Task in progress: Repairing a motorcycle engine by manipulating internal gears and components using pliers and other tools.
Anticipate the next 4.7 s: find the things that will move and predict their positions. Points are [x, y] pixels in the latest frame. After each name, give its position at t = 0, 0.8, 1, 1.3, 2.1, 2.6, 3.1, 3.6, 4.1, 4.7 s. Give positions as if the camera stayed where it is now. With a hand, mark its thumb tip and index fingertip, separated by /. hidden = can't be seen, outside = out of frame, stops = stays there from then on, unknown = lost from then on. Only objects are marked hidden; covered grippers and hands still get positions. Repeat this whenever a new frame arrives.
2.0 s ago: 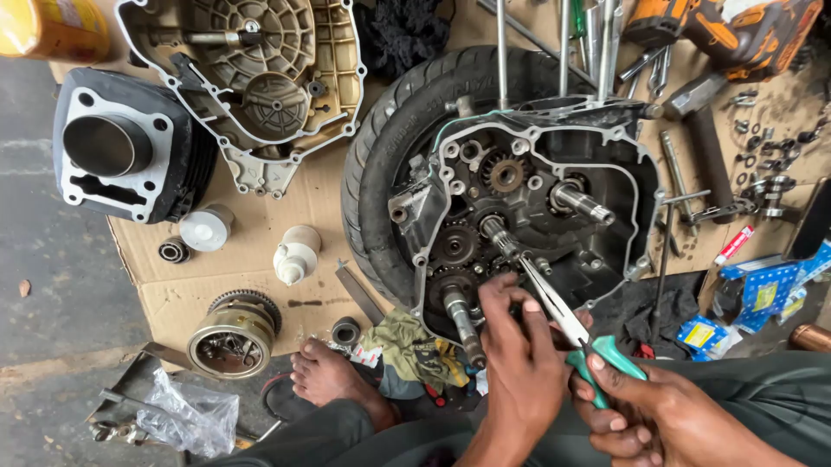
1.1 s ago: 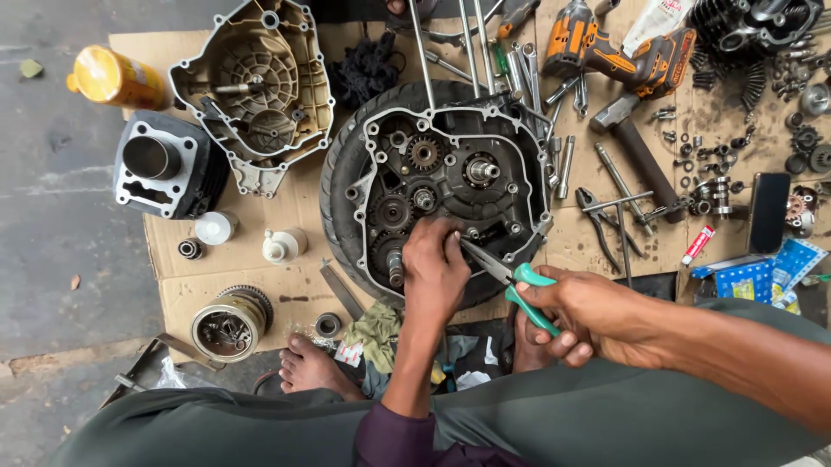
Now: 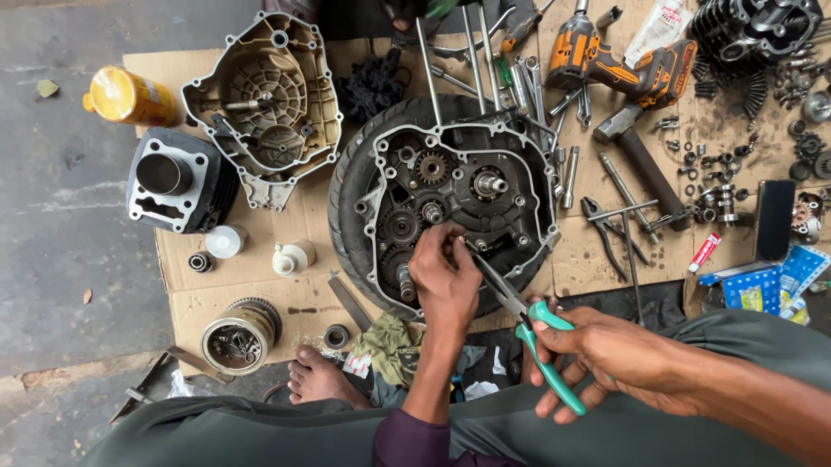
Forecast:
teal-handled needle-nose pliers: [527, 319] [529, 306] [525, 300] [520, 289] [502, 271] [502, 271] [508, 284] [577, 329] [555, 239] [517, 252]
left hand: [455, 241]/[457, 231] [452, 238]/[443, 245] [451, 238]/[442, 243] [452, 237]/[447, 221] [451, 230]/[445, 211] [448, 222]/[441, 205] [453, 227]/[442, 211] [456, 230]/[449, 214] [448, 242]/[443, 221] [457, 264]/[449, 219]
right hand: [530, 313]/[545, 362] [533, 299]/[543, 350] [526, 296]/[541, 344] [524, 275]/[536, 322] [521, 256]/[524, 299] [519, 250]/[523, 293] [526, 276]/[530, 312] [611, 350]/[616, 374] [634, 278]/[606, 242] [570, 270]/[576, 254]

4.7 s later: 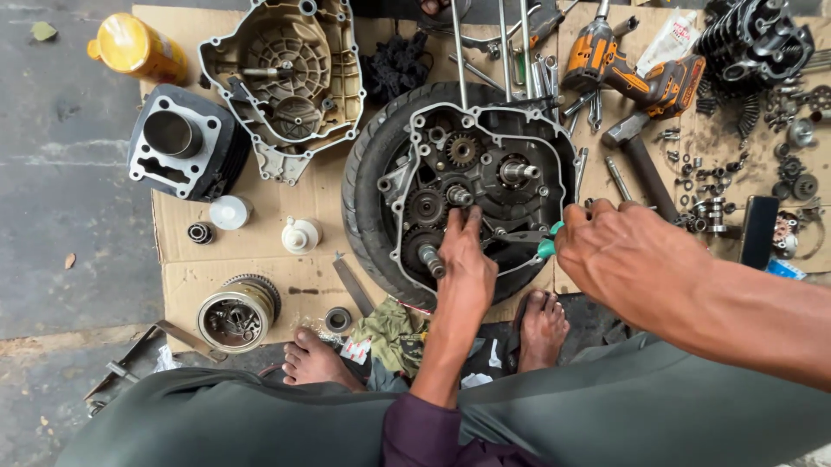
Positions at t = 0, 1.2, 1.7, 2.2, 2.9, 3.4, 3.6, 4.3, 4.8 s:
teal-handled needle-nose pliers: [547, 241] hidden [598, 200] [555, 243] [506, 292] [508, 278] [506, 273] [497, 271] [528, 267]
left hand: [475, 254]/[472, 209] [474, 251]/[477, 205] [475, 241]/[477, 205] [476, 253]/[475, 225] [473, 268]/[504, 235] [466, 254]/[527, 230] [475, 249]/[544, 232] [451, 244]/[526, 221] [472, 237]/[554, 221]
right hand: [600, 261]/[605, 247] [567, 273]/[541, 228] [585, 306]/[561, 233] [525, 292]/[536, 245] [542, 312]/[544, 269] [526, 301]/[549, 261] [508, 300]/[513, 239] [546, 289]/[533, 250] [589, 270]/[583, 261]

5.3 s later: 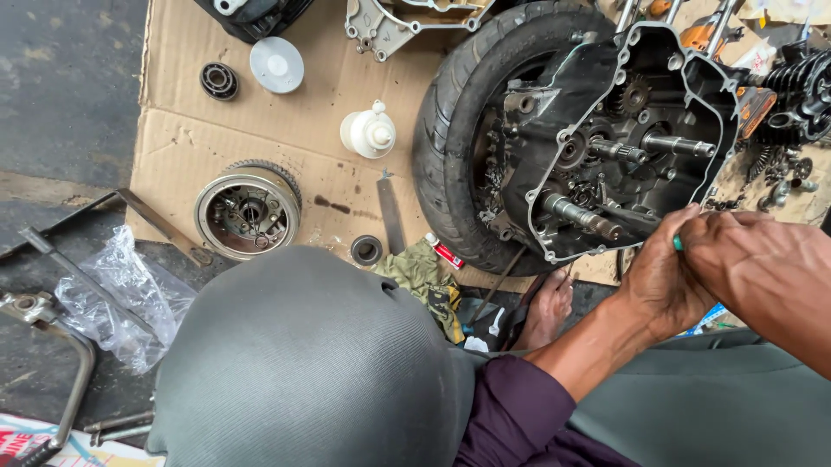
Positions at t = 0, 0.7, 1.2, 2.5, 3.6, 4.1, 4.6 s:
teal-handled needle-nose pliers: [677, 241] [701, 240] [692, 233] [668, 232] [632, 229] [608, 185] [584, 174]
left hand: [691, 213]/[754, 225] [687, 205]/[755, 219] [674, 203]/[741, 213] [667, 215]/[710, 213] [567, 243]/[584, 208] [541, 150]/[546, 138] unknown
right hand: [713, 254]/[705, 235] [751, 267]/[747, 229] [746, 244]/[742, 216] [697, 228]/[701, 204] [677, 235]/[655, 224] [636, 202]/[630, 184] [613, 191]/[609, 177]

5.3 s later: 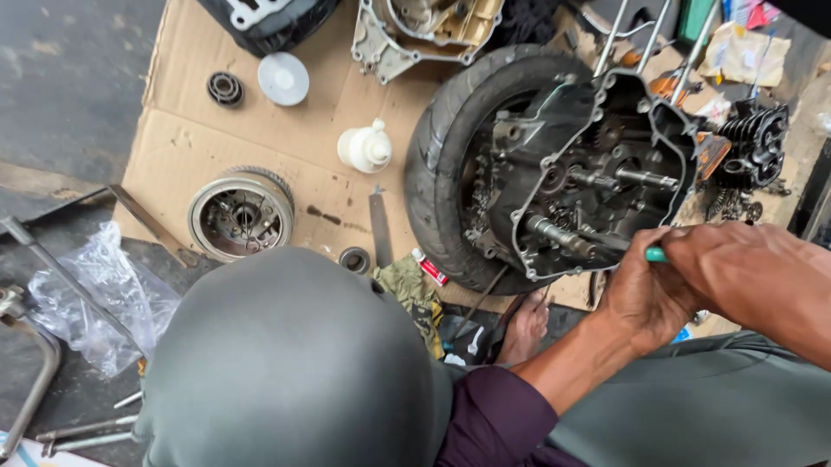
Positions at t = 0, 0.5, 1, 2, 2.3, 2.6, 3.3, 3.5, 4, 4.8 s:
teal-handled needle-nose pliers: [653, 254] [658, 267] [667, 270] [669, 270] [668, 269] [667, 273] [675, 270] [667, 264] [651, 261] [638, 258]
left hand: [659, 236]/[693, 248] [661, 252]/[698, 264] [653, 243]/[703, 258] [653, 246]/[699, 261] [651, 254]/[693, 262] [654, 243]/[702, 254] [657, 243]/[711, 256] [656, 231]/[706, 244] [657, 243]/[683, 248] [624, 248]/[611, 271]
right hand: [697, 272]/[686, 252] [699, 284]/[692, 262] [690, 297]/[691, 253] [703, 289]/[709, 265] [702, 285]/[700, 260] [695, 289]/[694, 255] [707, 285]/[705, 259] [694, 266]/[698, 237] [697, 282]/[692, 263] [690, 273]/[686, 258]

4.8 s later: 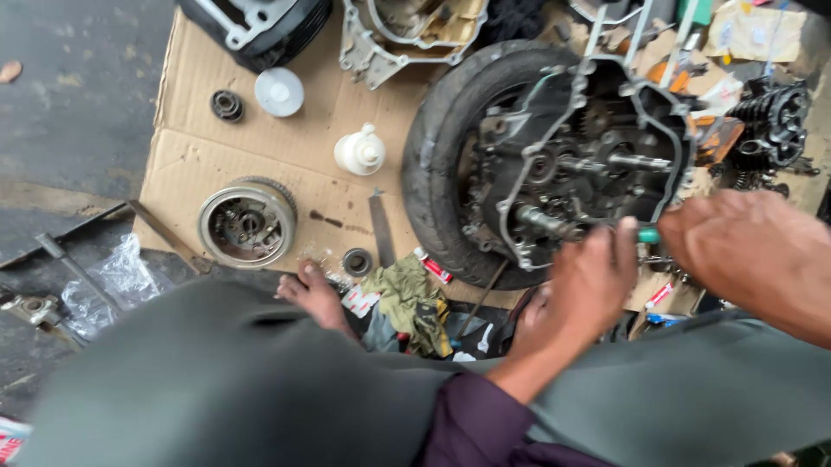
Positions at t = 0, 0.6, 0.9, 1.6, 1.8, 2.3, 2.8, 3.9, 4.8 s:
teal-handled needle-nose pliers: [644, 235] hidden hidden [693, 252] [703, 284] [758, 291] [795, 287] [783, 266] [742, 228]
left hand: [625, 224]/[614, 248] [559, 204]/[570, 175] [572, 215]/[589, 184] [564, 209]/[580, 193] [556, 213]/[566, 207] [559, 220]/[587, 201] [566, 225]/[593, 213] [565, 223]/[575, 200] [567, 219]/[573, 206]
right hand: [699, 248]/[694, 233] [658, 227]/[646, 223] [674, 229]/[659, 220] [692, 268]/[708, 225] [688, 297]/[718, 249] [724, 271]/[822, 252] [785, 288]/outside outside/[772, 282] outside/[732, 237]

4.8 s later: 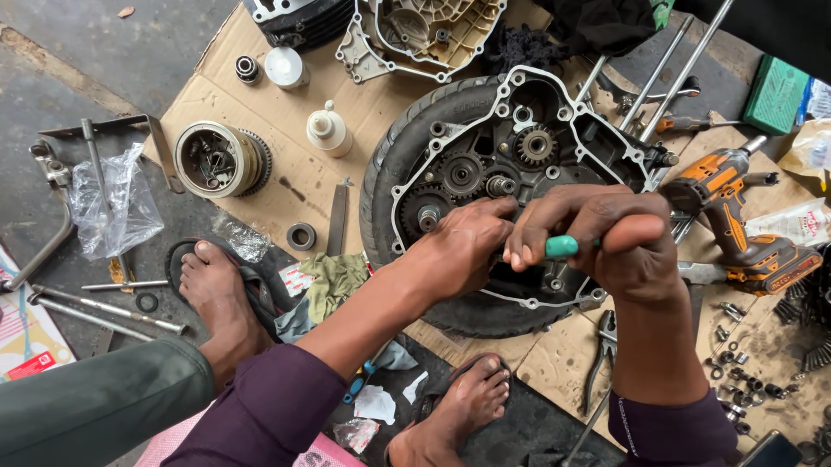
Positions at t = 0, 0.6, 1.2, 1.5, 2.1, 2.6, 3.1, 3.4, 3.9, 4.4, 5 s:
teal-handled needle-nose pliers: [556, 248] [572, 243] [581, 241] [594, 239] [599, 223] [620, 204] [586, 216] [600, 230] [554, 315] [565, 325] [539, 252]
left hand: [497, 257]/[506, 245] [499, 255]/[517, 247] [494, 272]/[530, 240] [537, 303]/[585, 187] [559, 268]/[571, 201] [496, 226]/[507, 215] [485, 228]/[488, 220] [476, 232]/[486, 220] [479, 222]/[482, 219] [477, 205]/[476, 208] [477, 212]/[475, 212]
right hand: [643, 239]/[568, 268] [605, 311]/[539, 249] [574, 295]/[549, 267] [566, 268]/[547, 260] [540, 205]/[547, 242] [576, 176]/[568, 233] [571, 174]/[575, 236] [551, 203]/[551, 250] [493, 315]/[513, 327] [539, 345]/[541, 339] [576, 280]/[549, 233]

